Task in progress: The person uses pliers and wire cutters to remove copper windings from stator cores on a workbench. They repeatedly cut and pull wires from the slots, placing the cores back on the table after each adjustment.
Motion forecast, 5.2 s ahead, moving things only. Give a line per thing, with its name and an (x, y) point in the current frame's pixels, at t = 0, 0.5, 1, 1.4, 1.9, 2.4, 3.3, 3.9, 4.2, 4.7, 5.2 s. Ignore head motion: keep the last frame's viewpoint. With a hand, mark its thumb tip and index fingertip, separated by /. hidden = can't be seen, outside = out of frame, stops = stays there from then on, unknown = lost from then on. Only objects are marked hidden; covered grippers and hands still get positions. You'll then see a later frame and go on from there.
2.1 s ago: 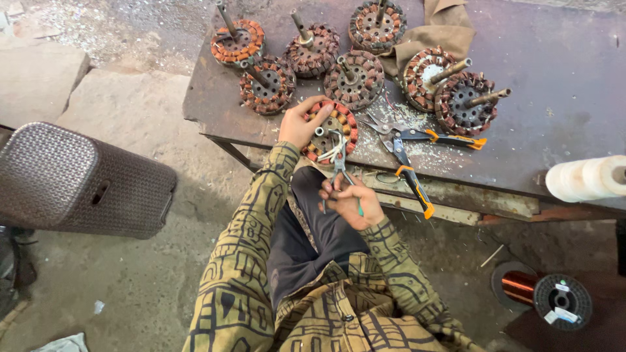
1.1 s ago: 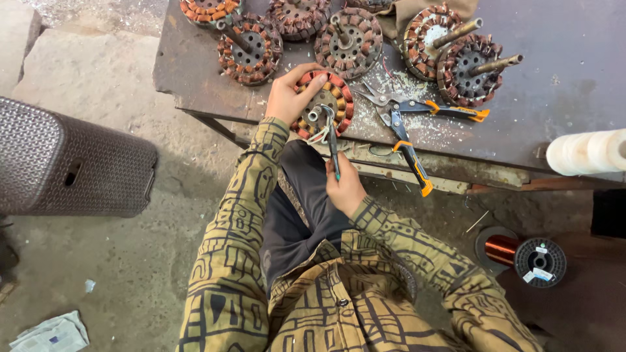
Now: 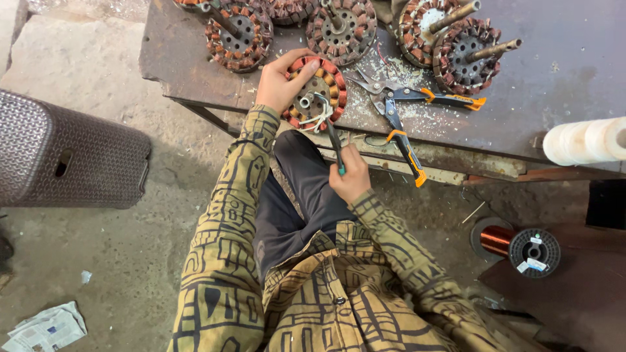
stator core with red and yellow windings: (313, 94) (314, 89) (317, 88) (315, 91) (316, 89) (314, 84) (285, 97) stops
small pliers with a teal handle: (335, 145) (334, 142) (330, 128) (330, 132) (333, 136) (330, 148) (494, 108) stops
orange and black snips: (394, 111) (394, 111) (394, 111) (394, 111) (394, 111) (394, 111) (394, 111) (413, 108) (430, 153) (350, 183) (338, 219)
left hand: (316, 64)/(312, 54) (316, 61)/(309, 50) (316, 61)/(309, 51) (316, 61)/(310, 52) (318, 59)/(312, 50) (314, 53)/(309, 45) (249, 92)/(229, 79) (322, 151)/(305, 127) (337, 160)/(321, 128) (372, 226)/(372, 144) (354, 229)/(348, 189)
right hand: (338, 163)/(343, 159) (334, 165)/(332, 165) (337, 152)/(319, 138) (337, 154)/(324, 143) (338, 166)/(333, 162) (332, 187)/(322, 180) (385, 145)/(407, 137) (401, 146)/(413, 145) (404, 203)/(420, 192) (364, 247)/(375, 226) (355, 260)/(388, 204)

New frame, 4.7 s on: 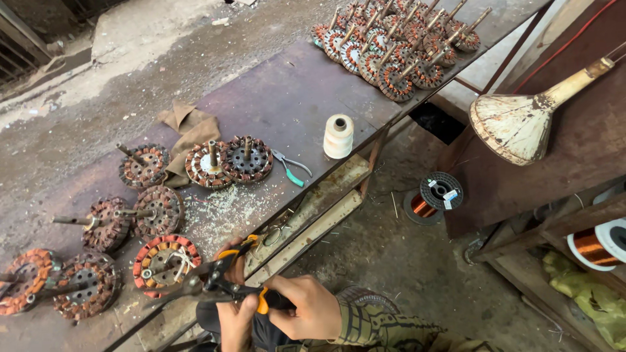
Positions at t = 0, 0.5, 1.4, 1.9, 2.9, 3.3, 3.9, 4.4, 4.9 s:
stator core with red and yellow windings: (166, 266) (166, 266) (165, 264) (163, 261) (168, 246) (172, 243) (175, 246) stops
orange and black snips: (223, 282) (246, 312) (252, 318) (256, 301) (249, 279) (241, 281) (233, 285) (233, 282) (237, 259)
left hand: (255, 294)/(224, 245) (272, 307)/(245, 284) (126, 274)/(167, 260) (180, 268)/(158, 254) (188, 251)/(147, 255) (186, 252)/(151, 257) (188, 252)/(156, 257) (184, 254)/(155, 258) (178, 258)/(158, 254)
right hand: (271, 313)/(265, 292) (278, 329)/(260, 270) (278, 347)/(273, 337) (279, 342)/(277, 336) (272, 327)/(271, 321) (264, 317)/(266, 317) (253, 325)/(253, 331) (254, 320)/(254, 326) (259, 286)/(268, 286)

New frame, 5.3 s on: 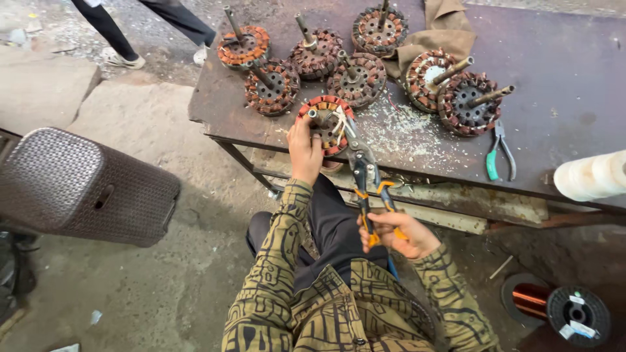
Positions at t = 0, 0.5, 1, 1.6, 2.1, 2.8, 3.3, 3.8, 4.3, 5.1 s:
stator core with red and yellow windings: (326, 125) (327, 125) (332, 128) (323, 127) (312, 130) (323, 130) (318, 134) (317, 137) (327, 133) (321, 124)
orange and black snips: (367, 180) (371, 184) (357, 194) (337, 265) (330, 287) (313, 338) stops
left hand: (316, 136)/(312, 117) (313, 136)/(310, 116) (317, 135)/(316, 113) (351, 129)/(314, 109) (332, 136)/(316, 138) (332, 140)/(324, 141) (331, 137)/(319, 142) (326, 140)/(321, 142) (320, 124)/(318, 119) (325, 141)/(324, 134)
right hand: (373, 216)/(366, 226) (368, 223)/(360, 225) (350, 232)/(350, 234) (361, 276)/(361, 257) (367, 282)/(358, 264) (370, 312)/(338, 281) (327, 119)/(320, 108) (331, 126)/(328, 122) (313, 153)/(322, 118) (328, 142)/(326, 116)

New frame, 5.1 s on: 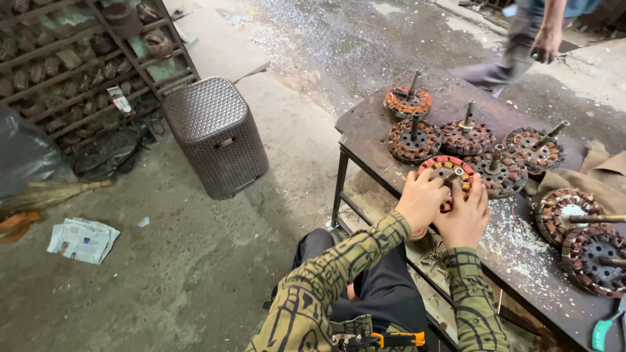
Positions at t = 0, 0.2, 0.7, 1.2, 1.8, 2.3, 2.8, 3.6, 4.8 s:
stator core with red and yellow windings: (446, 182) (444, 178) (443, 181) (440, 177) (459, 179) (456, 176) (449, 177) stops
left hand: (443, 197)/(446, 191) (441, 197)/(442, 192) (434, 198)/(435, 195) (435, 195)/(432, 194) (380, 216)/(377, 214) (469, 205)/(452, 184) (433, 189)/(431, 178) (440, 185)/(433, 181) (450, 180)/(444, 180)
right hand: (438, 201)/(453, 179) (439, 197)/(453, 179) (434, 198)/(454, 177) (431, 197)/(451, 174) (428, 195)/(466, 185) (459, 198)/(472, 179) (431, 202)/(453, 176) (425, 200)/(458, 173) (426, 202)/(451, 176)

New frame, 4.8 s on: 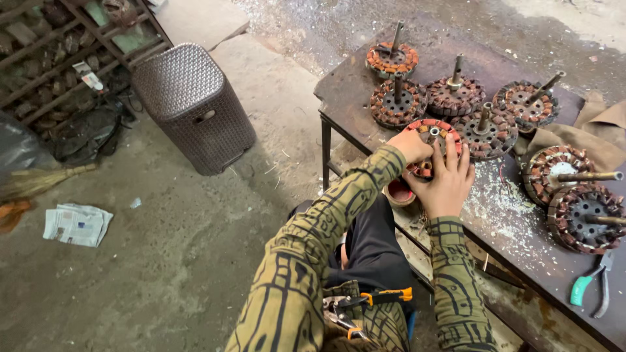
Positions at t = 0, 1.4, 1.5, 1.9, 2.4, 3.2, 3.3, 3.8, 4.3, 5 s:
stator core with red and yellow windings: (431, 147) (425, 150) (425, 150) (424, 149) (426, 156) (431, 151) (430, 150) (430, 152) (438, 160) (441, 156)
small pliers with a teal handle: (598, 277) (586, 268) (584, 272) (585, 292) (615, 325) (458, 175) (453, 172) (443, 182) (453, 184) (450, 179)
left hand: (436, 149)/(431, 149) (426, 164)/(414, 170) (425, 164)/(413, 170) (426, 163)/(414, 169) (426, 172)/(414, 176) (429, 166)/(417, 171) (427, 165)/(417, 170) (421, 164)/(411, 171) (425, 170)/(412, 178) (423, 167)/(413, 175)
right hand: (409, 175)/(435, 146) (551, 260)/(582, 272) (554, 266)/(587, 280) (584, 279)/(589, 292) (585, 312)/(589, 315) (478, 198)/(474, 181) (474, 198)/(468, 180) (460, 215)/(458, 211) (461, 205)/(470, 200) (472, 217)/(462, 215)

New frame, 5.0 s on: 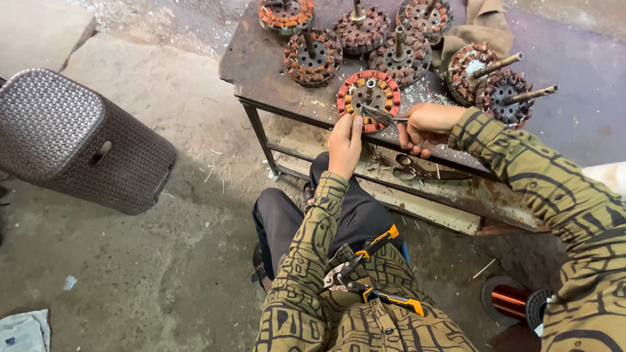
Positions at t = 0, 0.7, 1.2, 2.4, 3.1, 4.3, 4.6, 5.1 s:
stator core with red and yellow windings: (369, 101) (373, 106) (373, 106) (375, 91) (379, 88) stops
small pliers with a teal handle: (387, 119) (383, 122) (384, 118) (379, 120) (353, 108) (529, 126) stops
orange and black snips: (350, 275) (350, 275) (350, 275) (350, 275) (350, 275) (350, 275) (367, 247) (363, 209)
left hand: (359, 118)/(353, 129) (358, 122)/(353, 132) (358, 122)/(352, 133) (352, 132)/(361, 137) (361, 193)/(359, 192) (367, 254)/(359, 226) (367, 267)/(363, 230) (358, 227)/(343, 193)
right hand: (415, 142)/(407, 144) (405, 146)/(399, 148) (401, 138)/(400, 144) (394, 148)/(392, 148) (351, 140)/(343, 135) (365, 291)/(372, 284) (381, 291)/(379, 269) (382, 242)/(392, 235)

